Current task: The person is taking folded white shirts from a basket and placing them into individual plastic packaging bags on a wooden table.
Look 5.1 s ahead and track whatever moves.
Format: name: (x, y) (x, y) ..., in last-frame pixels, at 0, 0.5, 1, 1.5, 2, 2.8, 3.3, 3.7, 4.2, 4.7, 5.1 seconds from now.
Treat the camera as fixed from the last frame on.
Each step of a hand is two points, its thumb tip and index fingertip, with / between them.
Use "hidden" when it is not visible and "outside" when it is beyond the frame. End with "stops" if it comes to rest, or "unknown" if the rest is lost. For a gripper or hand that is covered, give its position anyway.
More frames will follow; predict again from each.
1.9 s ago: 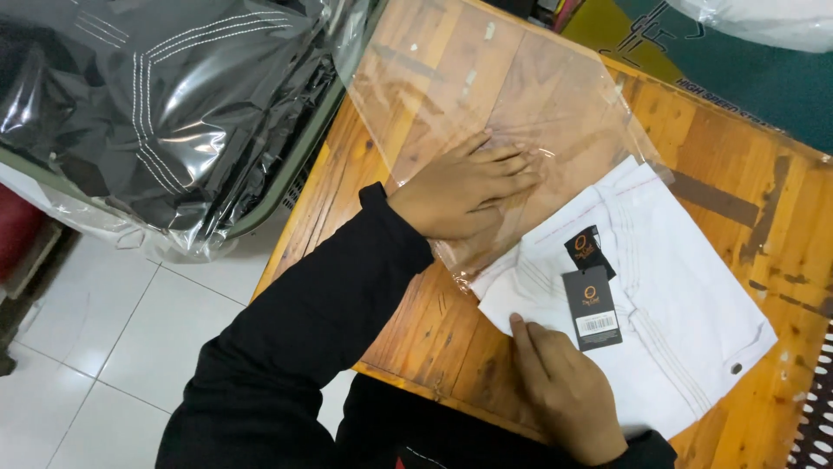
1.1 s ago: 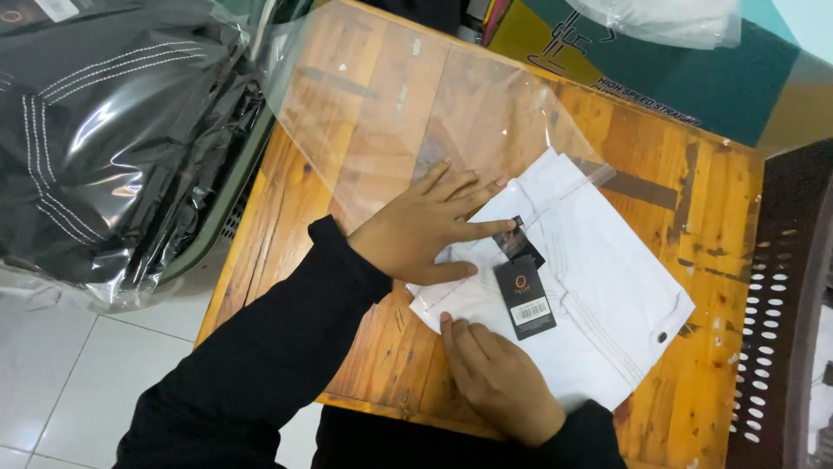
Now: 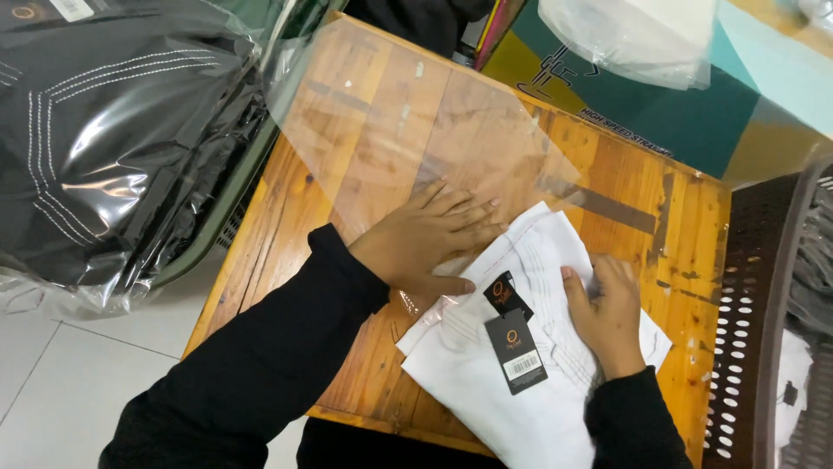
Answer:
folded white shirt with stitched placket: (536, 339) (535, 332) (528, 340) (526, 339) (542, 297) (553, 285) (509, 251) (505, 345) (490, 338) (497, 379) (492, 382)
clear plastic bag: (419, 156) (422, 159) (422, 162) (425, 154) (430, 158) (436, 153) (444, 174) (515, 221) (509, 220) (499, 320) (482, 368)
left hand: (474, 293)/(508, 227) (479, 288)/(511, 218) (483, 291)/(523, 225) (482, 273)/(499, 206) (477, 280)/(502, 219) (483, 292)/(516, 235) (480, 296)/(514, 240) (476, 341)/(503, 268) (384, 279)/(382, 283) (365, 386)/(355, 399) outside
right hand: (566, 271)/(577, 268) (562, 255)/(568, 245) (550, 259)/(576, 218) (547, 263)/(532, 245) (575, 223)/(571, 206) (539, 342)/(550, 282) (482, 298)/(551, 239) (530, 402)/(556, 353) (586, 328)/(590, 319) outside/(574, 447) outside

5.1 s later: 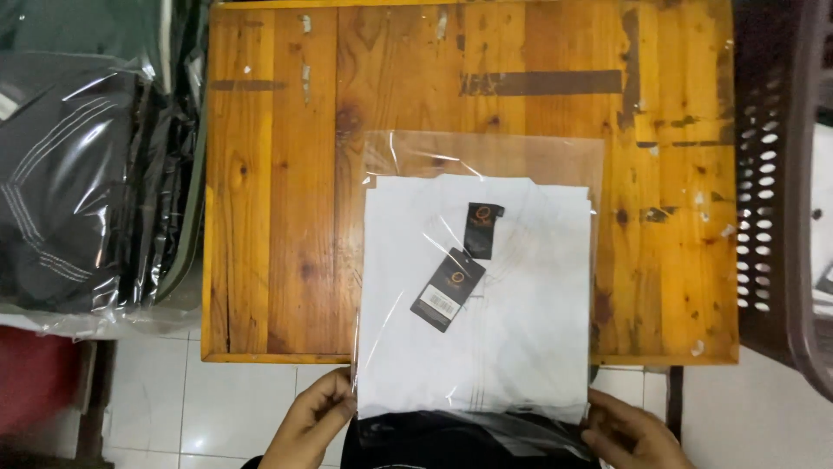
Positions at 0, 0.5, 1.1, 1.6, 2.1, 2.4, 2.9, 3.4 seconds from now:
folded white shirt with stitched placket: (476, 297) (495, 223) (503, 98) (545, 116) (563, 84) (531, 97) (499, 101) (479, 124)
clear plastic bag: (478, 287) (487, 229) (484, 159) (507, 171) (546, 121) (528, 148) (508, 139) (506, 142)
left hand: (355, 398)/(344, 412) (407, 383)/(351, 272) (391, 298)/(360, 217) (416, 251)/(426, 221) (448, 210)/(388, 133) (457, 225)/(439, 159) (480, 309)/(471, 244) (466, 337)/(483, 300)
right hand: (586, 431)/(575, 391) (607, 333)/(584, 322) (605, 281)/(617, 237) (467, 300)/(477, 224) (643, 184)/(632, 154) (605, 271)/(695, 247) (557, 233)/(569, 170) (486, 330)/(481, 315)

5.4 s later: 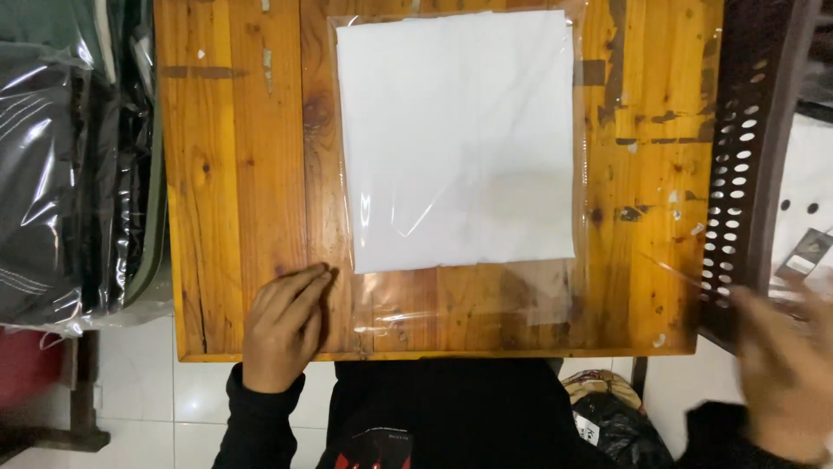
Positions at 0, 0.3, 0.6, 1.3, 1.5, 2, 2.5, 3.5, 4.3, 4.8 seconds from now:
clear plastic bag: (462, 169) (458, 171) (460, 168) (462, 151) (463, 153) (464, 159) (459, 161) (463, 167) (463, 144) (464, 146)
thin adhesive backing strip: hidden (744, 311) (700, 281) (714, 293) (717, 295) (716, 293) (715, 296) (715, 304) (731, 306) (732, 316)
left hand: (317, 294)/(332, 277) (351, 294)/(353, 284) (348, 287)/(357, 283) (355, 297)/(360, 287) (355, 296)/(362, 288) (376, 312)/(378, 284) (344, 286)/(355, 282) (357, 294)/(357, 290) (350, 260)/(349, 250) (355, 245)/(353, 245)

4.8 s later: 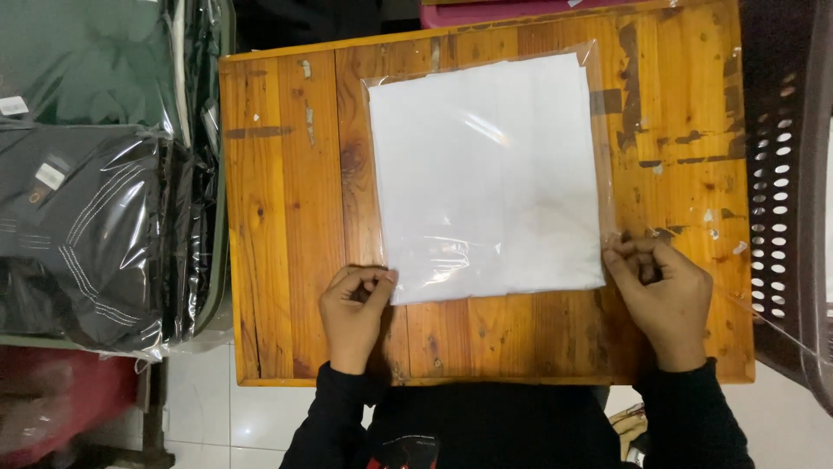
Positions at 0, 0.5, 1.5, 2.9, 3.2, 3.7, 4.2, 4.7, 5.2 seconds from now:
folded white shirt with stitched placket: (488, 182) (494, 185) (459, 216) outside outside outside outside outside outside
clear plastic bag: (491, 180) (501, 184) (413, 258) outside outside outside outside outside outside
left hand: (393, 276)/(392, 276) (391, 273)/(368, 244) (410, 236)/(365, 186) outside outside outside outside (6, 179)/outside (28, 174)/(4, 142)
right hand: (610, 253)/(620, 253) (628, 246)/(639, 215) (490, 297)/(501, 232) (289, 271)/(266, 226) (118, 268)/(88, 226) (96, 266)/(35, 214) (113, 253)/(69, 195) (113, 255)/(75, 200) (134, 246)/(89, 191)

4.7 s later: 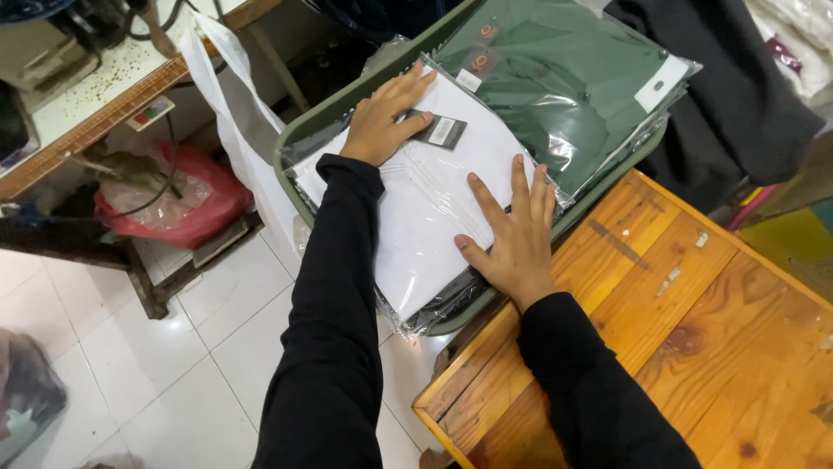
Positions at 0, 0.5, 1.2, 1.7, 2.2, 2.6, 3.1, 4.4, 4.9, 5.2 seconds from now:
folded white shirt with stitched placket: (423, 195) (431, 194) (457, 208) stops
clear plastic bag: (423, 195) (431, 194) (457, 211) stops
left hand: (431, 113)/(434, 72) (433, 117)/(438, 84) (578, 197)/(589, 168) (829, 400)/outside outside outside outside (733, 455)/(734, 451) (677, 380)/(692, 406) (628, 392)/(627, 365)
right hand: (457, 235)/(473, 176) (458, 234)/(477, 174) (806, 417)/outside outside outside outside outside outside outside outside

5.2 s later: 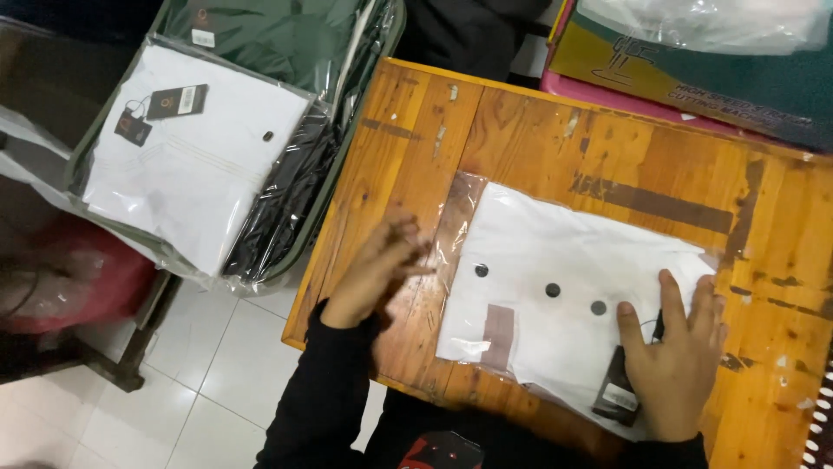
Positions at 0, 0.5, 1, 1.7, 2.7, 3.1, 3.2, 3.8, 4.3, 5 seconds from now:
folded white shirt with black buttons and pink pocket trim: (566, 300) (571, 294) (566, 296) (577, 309) (471, 236) (466, 233) (468, 242) stops
crinkled clear plastic bag: (560, 300) (562, 295) (551, 298) (576, 308) (705, 301) (757, 298) (752, 301) (646, 253) (628, 288) (598, 243)
left hand: (411, 237)/(415, 218) (449, 283)/(457, 265) (409, 258)/(389, 241) (484, 273)/(463, 266) (472, 261)/(460, 204) (537, 335)/(511, 243) (505, 330)/(513, 254) (575, 258)/(584, 231) (529, 243)/(553, 257) (456, 257)/(482, 259)
right hand: (625, 307)/(665, 273) (626, 307)/(666, 272) (628, 306)/(665, 274) (710, 344)/(710, 339) unknown

